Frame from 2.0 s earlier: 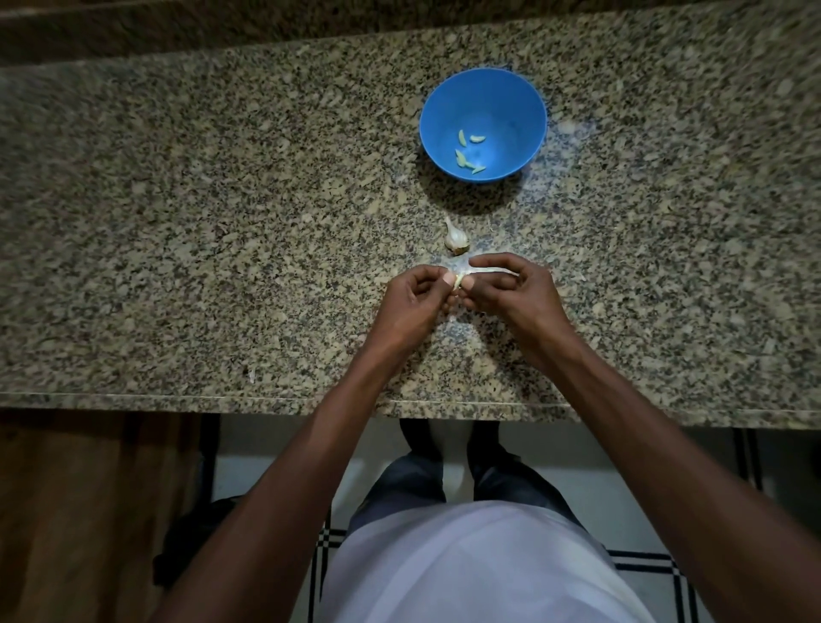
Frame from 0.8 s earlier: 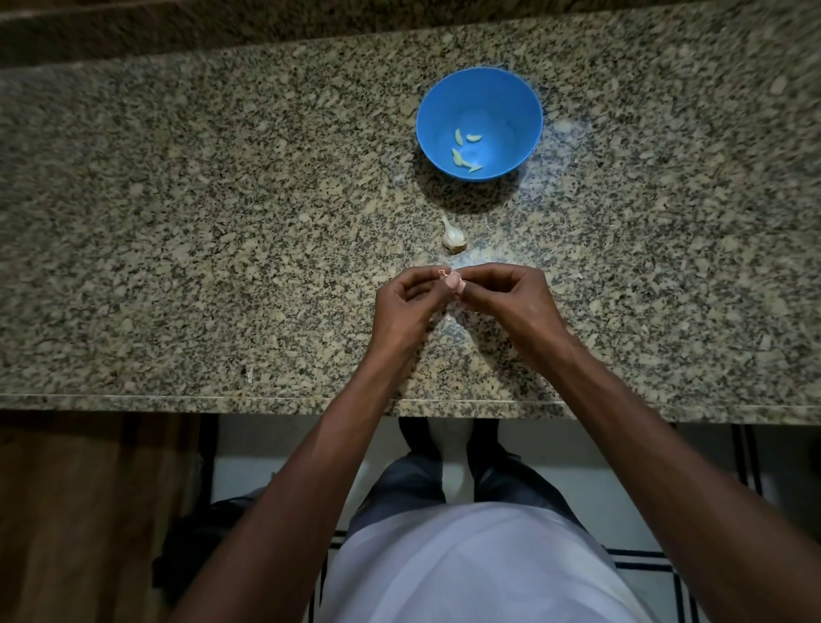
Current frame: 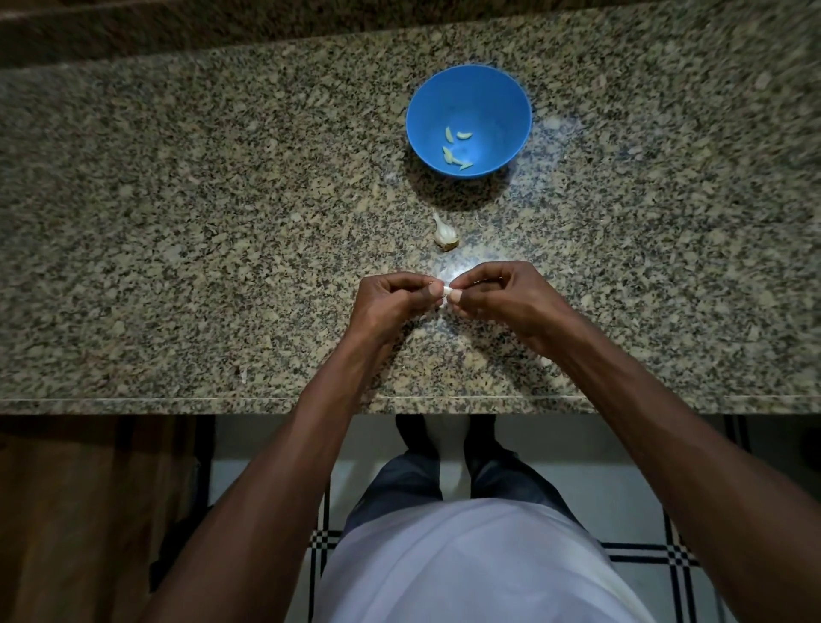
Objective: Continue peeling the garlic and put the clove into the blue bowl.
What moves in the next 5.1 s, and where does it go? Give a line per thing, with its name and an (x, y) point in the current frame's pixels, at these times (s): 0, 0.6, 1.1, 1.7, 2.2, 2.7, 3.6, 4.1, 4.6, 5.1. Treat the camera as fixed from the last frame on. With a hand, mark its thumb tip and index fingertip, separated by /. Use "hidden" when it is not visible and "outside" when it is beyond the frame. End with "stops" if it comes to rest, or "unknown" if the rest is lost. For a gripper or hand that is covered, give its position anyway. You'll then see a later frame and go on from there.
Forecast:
pale garlic clove: (448, 292) (464, 282) (481, 261) (480, 246) stops
bits of papery garlic skin: hidden (436, 284) (414, 266) (367, 279) (340, 294) (360, 299) (366, 292) (364, 299) (341, 316) (208, 416)
left hand: (440, 294)/(439, 287) (429, 285)/(423, 286) (412, 271)/(408, 262) (364, 285)/(359, 272) (339, 297)/(335, 288) (357, 301)/(356, 293) (364, 295)/(363, 289) (363, 301)/(362, 295) (339, 319)/(338, 311) (197, 469)/(189, 463)
right hand: (455, 301)/(456, 293) (466, 288)/(457, 278) (487, 266)/(482, 257) (445, 296)/(432, 287) (392, 303)/(373, 282) (543, 279)/(534, 265) (427, 312)/(423, 296) (420, 357)/(405, 334) (410, 341)/(409, 339) (205, 421)/(197, 417)

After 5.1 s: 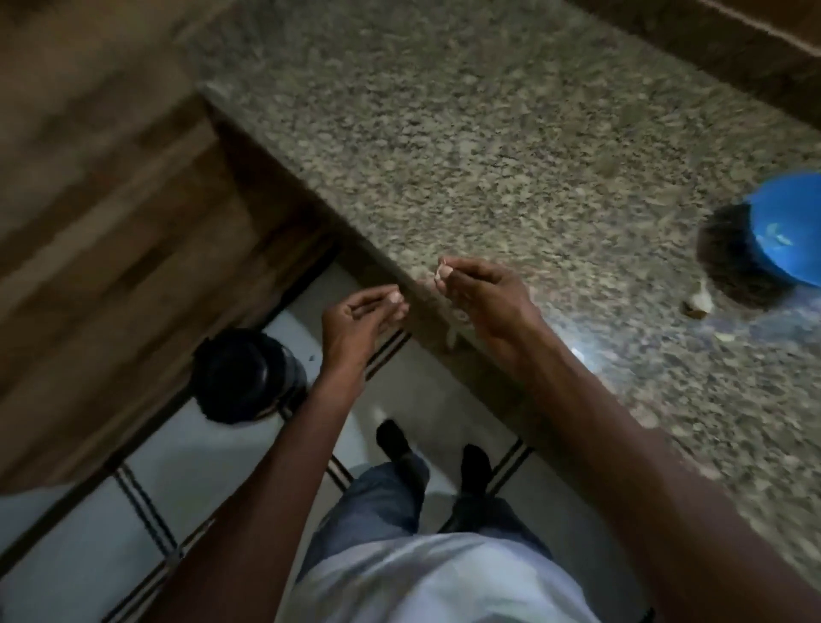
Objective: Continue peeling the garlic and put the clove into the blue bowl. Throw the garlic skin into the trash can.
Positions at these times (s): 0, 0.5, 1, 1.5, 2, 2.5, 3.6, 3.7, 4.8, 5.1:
partial garlic bulb with stem: (699, 303) (699, 303) (699, 303) (699, 303) (699, 303) (699, 303) (699, 303) (699, 303) (699, 303) (712, 314)
pale garlic clove: (725, 337) hidden hidden hidden hidden hidden hidden hidden (787, 343) outside
bits of papery garlic skin: (441, 274) (148, 338) (66, 377) (144, 380) hidden hidden hidden hidden hidden hidden
left hand: (398, 301)/(395, 292) (119, 382)/(119, 377) (39, 423)/(43, 418) (134, 419)/(137, 415) (219, 400)/(221, 399) (229, 382)/(237, 380) (432, 294)/(442, 291) (507, 299)/(515, 298) (683, 294)/(713, 276) (692, 310)/(722, 312)
right hand: (441, 275)/(437, 268) (151, 341)/(142, 333) (67, 378)/(60, 374) (139, 382)/(144, 378) (228, 370)/(238, 376) (237, 383)/(240, 382) (528, 338)/(532, 322) (607, 380)/(609, 365) outside/(809, 337) outside

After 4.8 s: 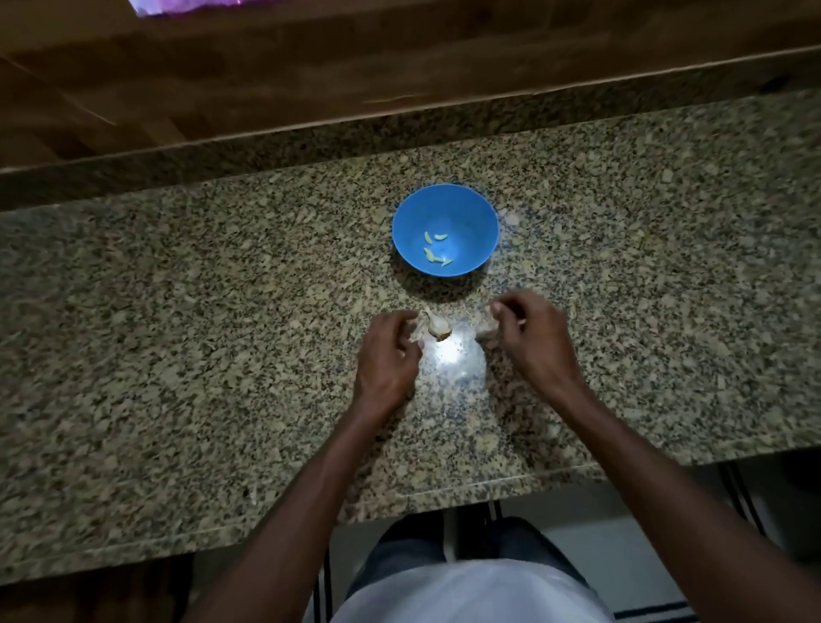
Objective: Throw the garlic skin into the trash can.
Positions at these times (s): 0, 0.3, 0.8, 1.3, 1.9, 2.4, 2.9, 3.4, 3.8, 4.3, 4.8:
partial garlic bulb with stem: (439, 328) (444, 330) (440, 331) (451, 334) (443, 353) (436, 356) (444, 333) stops
pale garlic clove: (493, 311) (464, 238) (456, 261) stops
small garlic clove: hidden hidden hidden hidden hidden (433, 367) (442, 365) (474, 382) (474, 376) (474, 369) (473, 362)
left hand: (414, 343)/(416, 314) (432, 339)/(447, 323) (427, 327)/(432, 316) (449, 348)/(438, 338) (449, 367)/(445, 361) (441, 363)/(430, 360) (435, 370)/(429, 367) (467, 385)/(463, 377) (428, 380)/(420, 370) (426, 380)/(420, 370) (468, 379)/(460, 359)
right hand: (501, 308)/(493, 311) (466, 235)/(467, 228) (471, 304)/(460, 301) (464, 343)/(456, 327) (457, 361)/(447, 343) (445, 359)/(440, 348) (465, 331)/(462, 330) (485, 385)/(478, 378) (482, 369)/(485, 380) (483, 366)/(486, 375) (482, 367)/(470, 360)

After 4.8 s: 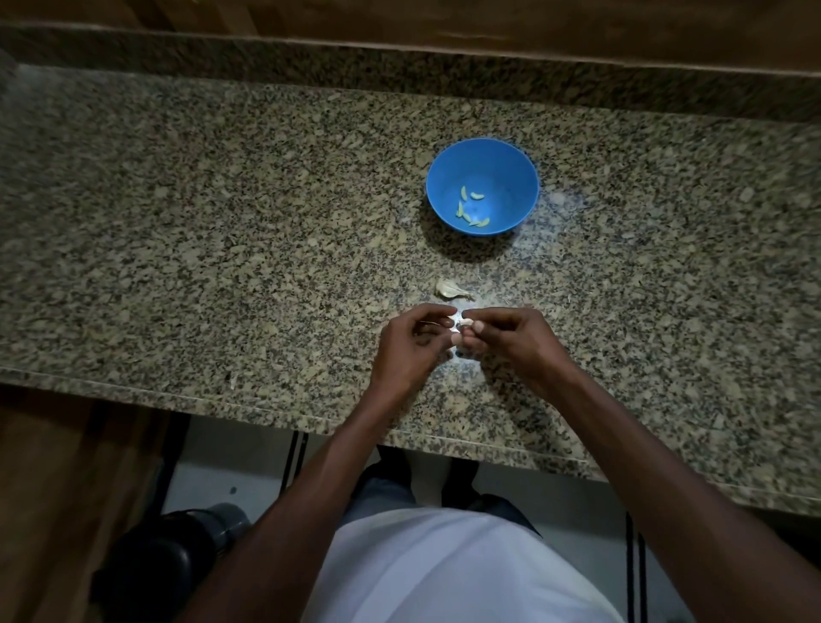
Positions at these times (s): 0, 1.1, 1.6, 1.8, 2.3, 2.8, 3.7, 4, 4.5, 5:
small garlic clove: (467, 322) (458, 321) (459, 316) (459, 315) (455, 318) (455, 312) (444, 303) (449, 306) (449, 321) (456, 325)
left hand: (455, 335)/(454, 314) (452, 313)/(446, 313) (456, 315)/(448, 313) (456, 314)/(447, 314) (452, 314)/(446, 316) (451, 314)/(441, 306) (441, 304)/(438, 298) (444, 312)/(438, 306) (440, 326)/(442, 310) (453, 327)/(451, 316)
right hand: (474, 329)/(465, 320) (466, 313)/(463, 310) (466, 311)/(466, 313) (465, 310)/(465, 310) (463, 317)/(461, 309) (460, 314)/(463, 308) (449, 308)/(448, 304) (458, 311)/(453, 307) (456, 320)/(455, 316) (462, 315)/(462, 314)

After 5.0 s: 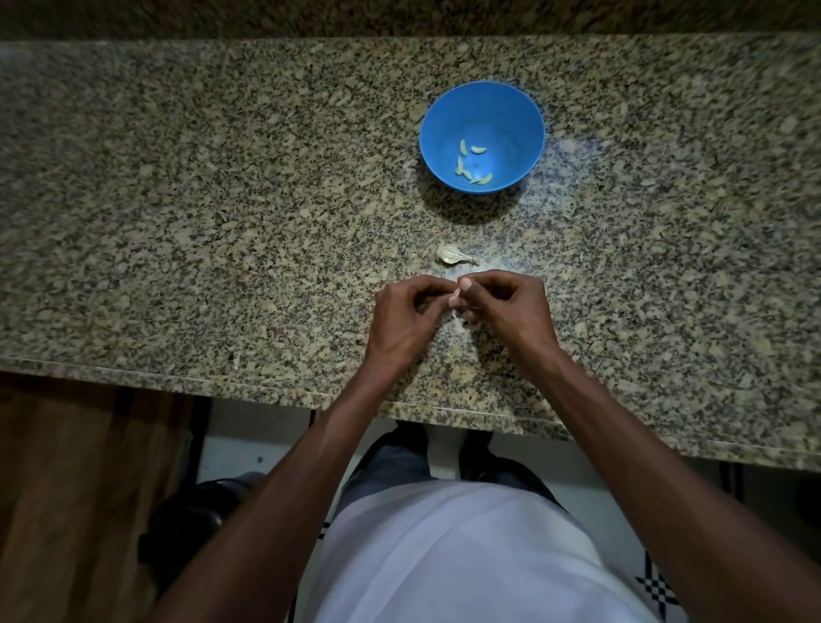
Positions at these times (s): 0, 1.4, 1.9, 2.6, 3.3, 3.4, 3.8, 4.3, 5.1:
left hand: (455, 296)/(453, 284) (448, 288)/(436, 264) (442, 286)/(439, 275) (446, 291)/(447, 282) (452, 295)/(449, 295) (449, 295)/(446, 293) (453, 292)/(454, 292) (448, 290)/(453, 289) (458, 299)/(448, 285)
right hand: (464, 282)/(464, 281) (462, 292)/(455, 281) (451, 307)/(450, 288) (465, 292)/(461, 286) (470, 296)/(468, 296) (469, 293)/(467, 292) (465, 289)/(465, 288) (461, 289)/(460, 287) (468, 286)/(463, 279)

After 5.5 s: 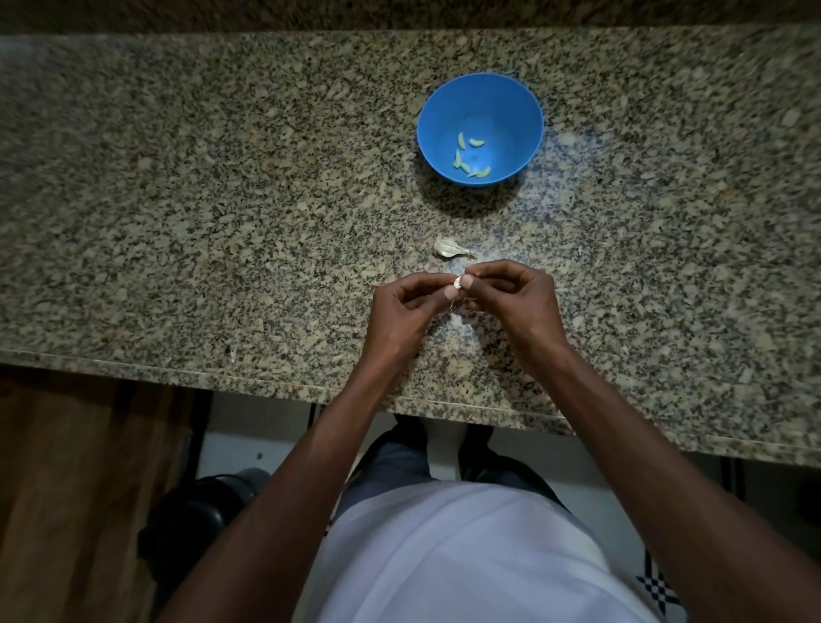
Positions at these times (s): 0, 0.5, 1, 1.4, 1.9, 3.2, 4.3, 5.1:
small garlic clove: (458, 283) (452, 286) (452, 300) (452, 299) (452, 294) (453, 294) (451, 290) (452, 300)
left hand: (453, 293)/(450, 282) (447, 295)/(442, 285) (454, 302)/(443, 298) (457, 300)/(445, 300) (447, 292)/(447, 299) (445, 294)/(443, 293) (429, 288)/(423, 290) (434, 294)/(437, 280)
right hand: (465, 283)/(471, 276) (462, 284)/(464, 270) (457, 294)/(454, 291) (456, 297)/(454, 294) (457, 294)/(455, 286) (462, 291)/(461, 269) (455, 295)/(454, 277) (457, 301)/(459, 291)

